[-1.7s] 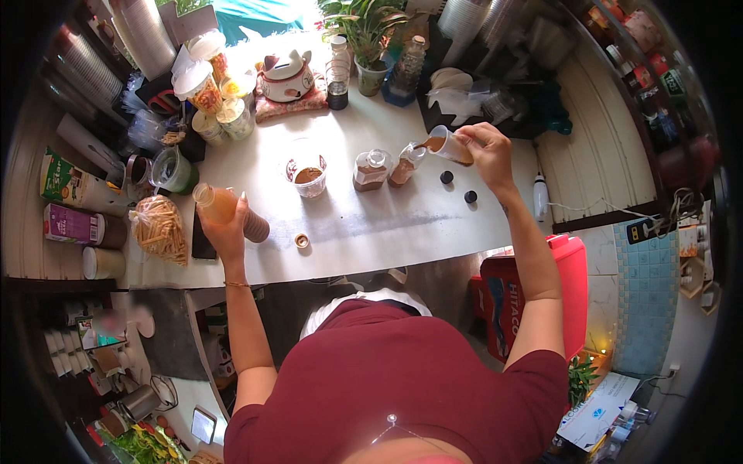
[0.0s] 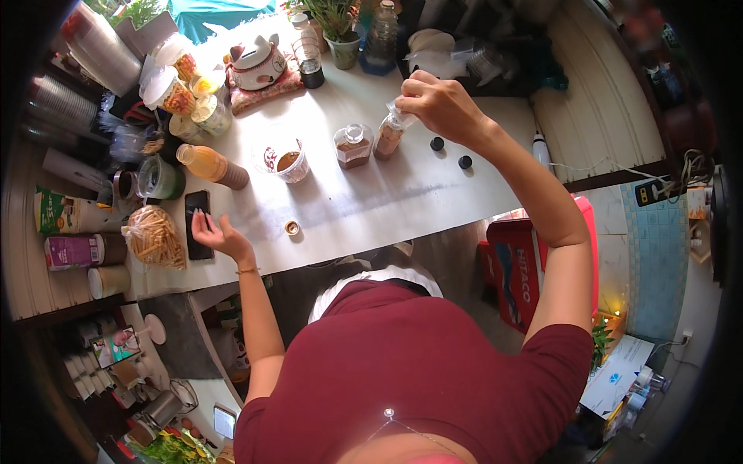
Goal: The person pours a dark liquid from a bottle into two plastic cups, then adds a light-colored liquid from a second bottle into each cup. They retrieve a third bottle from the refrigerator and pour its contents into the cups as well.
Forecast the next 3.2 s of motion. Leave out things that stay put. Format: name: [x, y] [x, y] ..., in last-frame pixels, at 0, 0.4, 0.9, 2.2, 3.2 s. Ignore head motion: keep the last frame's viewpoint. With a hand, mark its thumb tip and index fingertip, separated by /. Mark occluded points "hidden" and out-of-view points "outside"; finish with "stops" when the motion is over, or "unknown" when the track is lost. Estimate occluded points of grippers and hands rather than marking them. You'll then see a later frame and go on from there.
small flat clear plastic bottle: [353, 145] [353, 145] [349, 147] [355, 147] [383, 151]
small flat clear plastic bottle: [389, 136] [389, 136] [389, 136] [385, 136] [403, 143]
left hand: [222, 214]/[197, 213] [342, 205]/[324, 187] [338, 164]/[320, 148] [346, 163]/[325, 142] [480, 243]/[474, 230]
right hand: [410, 107]/[404, 105] [413, 93]/[409, 89] [427, 116]/[427, 115] [370, 160]/[403, 125] [537, 295]/[560, 286]

